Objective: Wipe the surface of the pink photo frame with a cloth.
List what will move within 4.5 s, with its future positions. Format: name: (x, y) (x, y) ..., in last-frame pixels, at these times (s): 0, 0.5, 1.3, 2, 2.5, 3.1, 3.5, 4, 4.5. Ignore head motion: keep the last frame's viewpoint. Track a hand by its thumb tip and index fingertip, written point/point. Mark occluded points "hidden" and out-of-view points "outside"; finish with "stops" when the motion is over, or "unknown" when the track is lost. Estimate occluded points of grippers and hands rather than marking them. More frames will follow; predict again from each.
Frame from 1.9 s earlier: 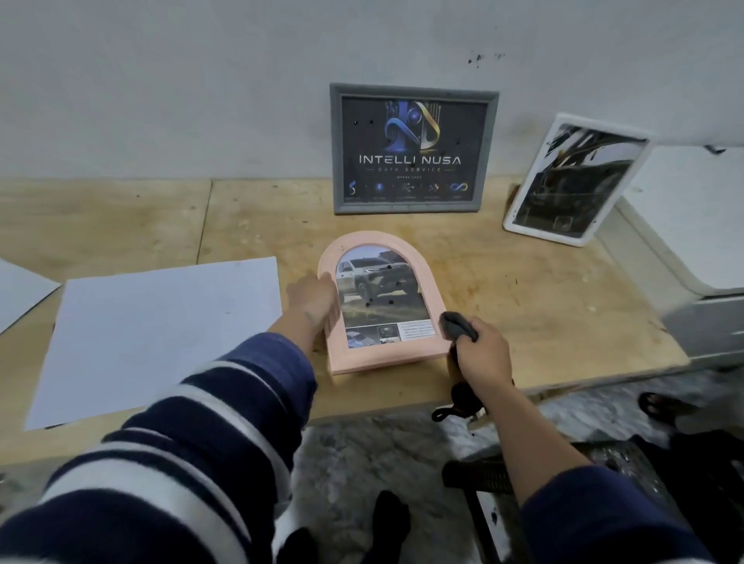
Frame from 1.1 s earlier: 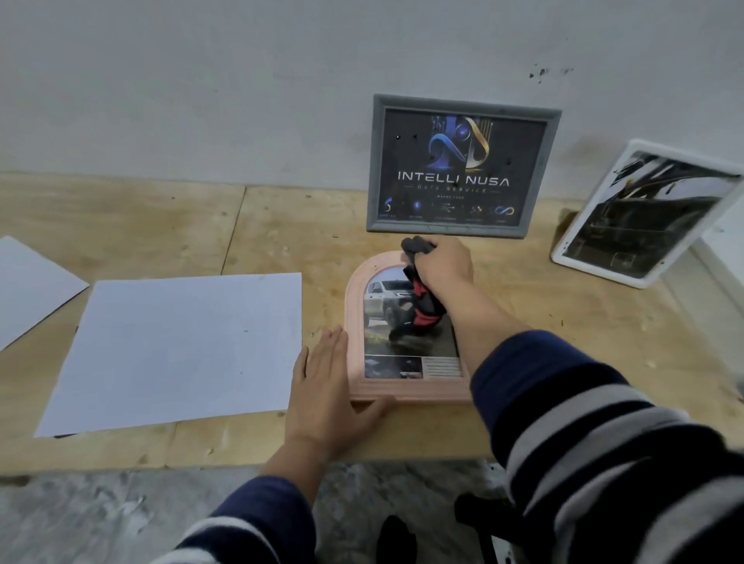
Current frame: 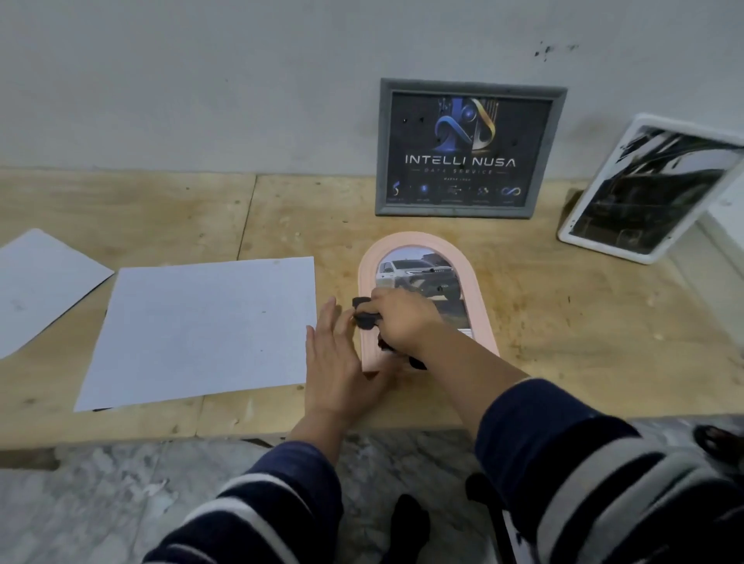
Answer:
black and red cloth: (378, 323) (432, 333) (425, 298) (381, 278) (423, 296) (397, 286) (400, 322) (421, 265) (420, 307)
left hand: (396, 357)/(350, 307) (431, 362)/(409, 336) (412, 355)/(362, 301) (386, 334)/(364, 299) (392, 334)/(365, 301) (417, 363)/(365, 301) stops
right hand: (380, 315)/(360, 315) (437, 301)/(420, 292) (428, 254)/(414, 248) (399, 278)/(374, 256) (432, 277)/(413, 275) (400, 281)/(384, 272) (411, 321)/(386, 321) (437, 256)/(415, 250) (434, 303)/(411, 305)

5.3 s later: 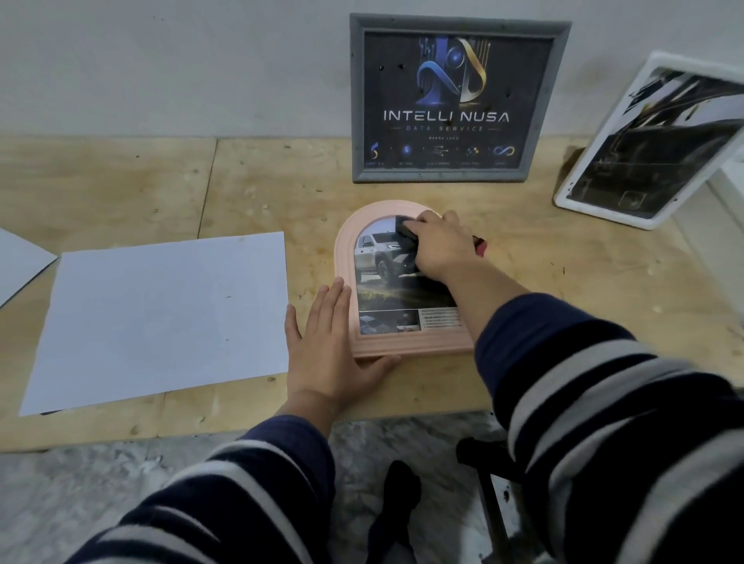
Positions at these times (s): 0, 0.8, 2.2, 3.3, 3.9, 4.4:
pink arched photo frame: (405, 279) (402, 279) (401, 276) (403, 279) (331, 227) (233, 138)
black and red cloth: (412, 238) (453, 326) (465, 351) (464, 337) (421, 279) (332, 191)
left hand: (399, 348)/(345, 284) (398, 352)/(343, 287) (399, 350)/(344, 284) (356, 281)/(329, 279) (252, 272)/(275, 260) (152, 175)/(162, 156)
right hand: (425, 243)/(405, 222) (452, 311)/(430, 313) (459, 325)/(457, 335) (479, 311)/(472, 301) (432, 249)/(421, 250) (321, 139)/(312, 124)

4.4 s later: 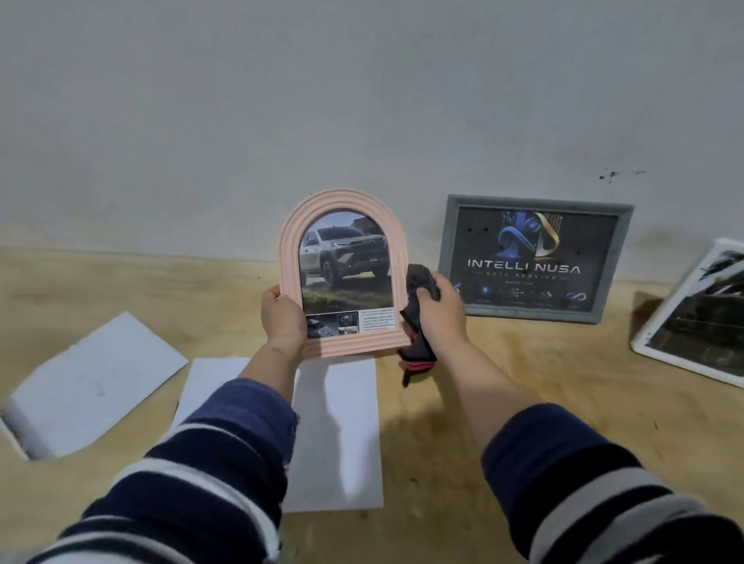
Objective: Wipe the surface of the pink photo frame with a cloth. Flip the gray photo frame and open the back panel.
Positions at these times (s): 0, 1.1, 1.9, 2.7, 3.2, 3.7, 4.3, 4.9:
pink arched photo frame: (345, 273) (347, 246) (350, 247) (344, 242) stops
black and red cloth: (418, 320) (396, 282) (340, 333) (326, 327) stops
gray photo frame: (531, 258) (531, 258) (531, 258) (531, 258) (526, 256) (529, 259) (545, 378) (539, 442)
brown back panel: hidden hidden hidden hidden hidden hidden (542, 375) (537, 439)
left hand: (287, 304)/(293, 287) (288, 259)/(294, 255) (288, 261)/(290, 250) (435, 246)/(425, 239) (426, 233)/(415, 248) (413, 250)/(424, 257) (404, 326)/(431, 348) (442, 403)/(415, 401)
right hand: (424, 286)/(416, 273) (390, 268)/(395, 248) (328, 332)/(316, 314) (551, 302)/(547, 293) (634, 244)/(604, 265) (669, 248)/(607, 261) (722, 358)/(641, 364) (654, 453)/(630, 424)

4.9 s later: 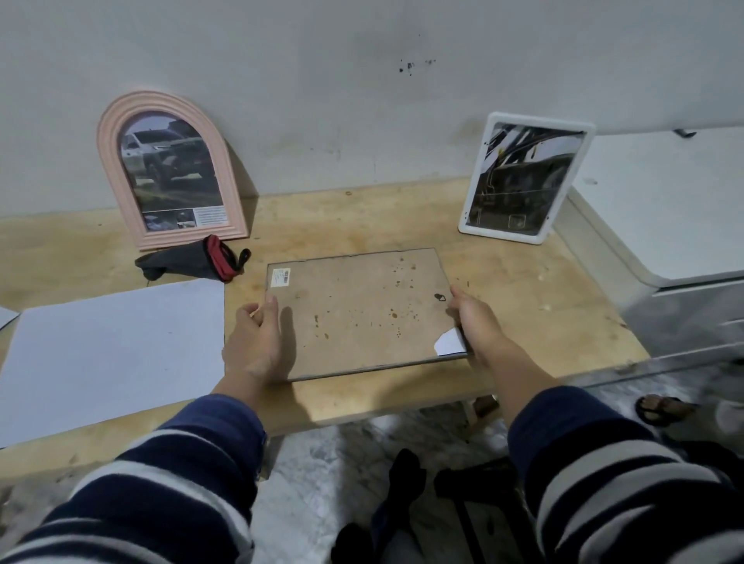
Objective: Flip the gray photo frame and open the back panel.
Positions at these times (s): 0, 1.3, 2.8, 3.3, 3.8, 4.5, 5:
left hand: (268, 297)/(257, 306) (440, 324)/(437, 301) (423, 264)/(405, 252) (392, 258)/(373, 242) (392, 274)/(357, 250) (374, 257)/(352, 248) (335, 270)/(304, 260)
right hand: (450, 301)/(445, 287) (464, 332)/(456, 304) (445, 288)/(439, 277) (432, 276)/(434, 275) (440, 278)/(433, 273) (445, 285)/(432, 270) (428, 267)/(426, 269)

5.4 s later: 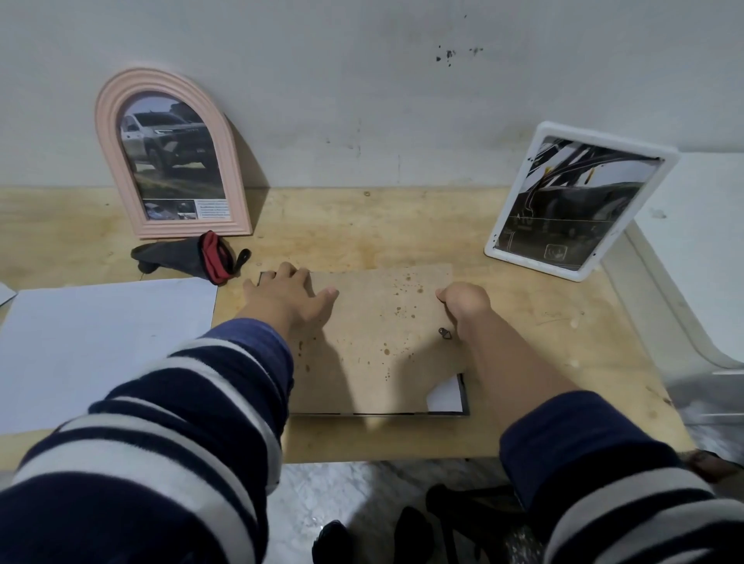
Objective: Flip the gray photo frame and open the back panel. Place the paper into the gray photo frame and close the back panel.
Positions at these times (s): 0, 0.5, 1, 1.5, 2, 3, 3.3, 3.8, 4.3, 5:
gray photo frame: (356, 342) (355, 343) (349, 353) (349, 353) (349, 353) (349, 353) (349, 353) (343, 351) (313, 348) (330, 337)
brown back panel: (358, 338) (360, 339) (359, 343) (434, 346) (547, 375) (565, 371) (568, 373) (570, 380) stops
white-backed printed sheet: hidden hidden hidden (343, 348) (343, 348) (343, 348) (343, 348) (343, 348) (308, 351) (311, 313)
left hand: (333, 289)/(306, 271) (328, 282)/(303, 266) (276, 287)/(256, 283) (335, 294)/(333, 295) (480, 317)/(467, 298) (504, 373)/(494, 320) (450, 357)/(433, 313) (286, 350)/(257, 333) (253, 364)/(210, 346) (228, 337)/(186, 326)
right hand: (439, 292)/(442, 291) (440, 298)/(442, 291) (451, 295)/(453, 287) (541, 331)/(541, 333) (672, 420)/(680, 401) (637, 436)/(677, 413) (552, 395)/(552, 358) (453, 371)/(454, 337) (384, 365)/(415, 344) (414, 312)/(406, 293)

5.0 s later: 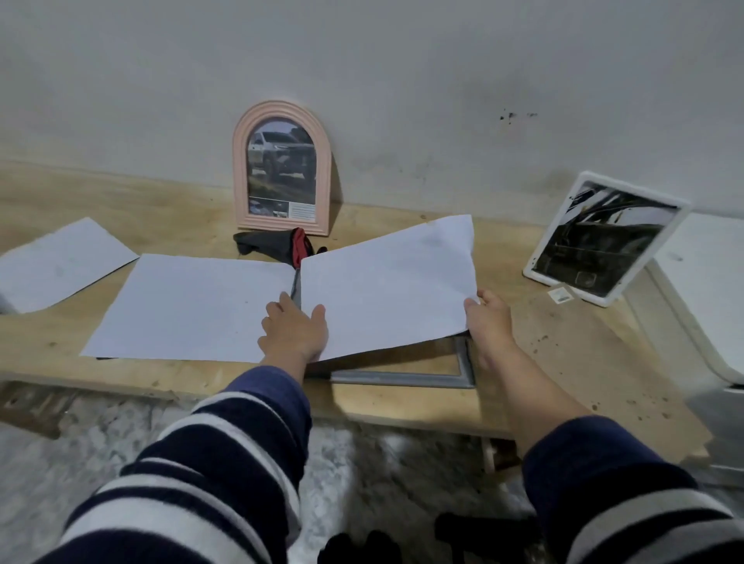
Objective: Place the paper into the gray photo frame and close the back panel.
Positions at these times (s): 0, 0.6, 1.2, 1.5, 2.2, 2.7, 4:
white-backed printed sheet: (389, 291) (240, 286) (95, 287) (67, 278) (52, 276) stops
large white paper sheet: (195, 307) (195, 307) (195, 307) (195, 307) (195, 307) (270, 310) (377, 325)
left hand: (317, 304)/(280, 293) (145, 310)/(138, 312) outside outside (94, 297)/(97, 295) (95, 284)/(101, 284) (289, 321)/(284, 304)
right hand: (472, 300)/(464, 286) (326, 274)/(313, 264) (184, 264)/(202, 250) (178, 295)/(193, 266) (200, 299)/(217, 273) (209, 303)/(228, 277) (462, 322)/(453, 325)

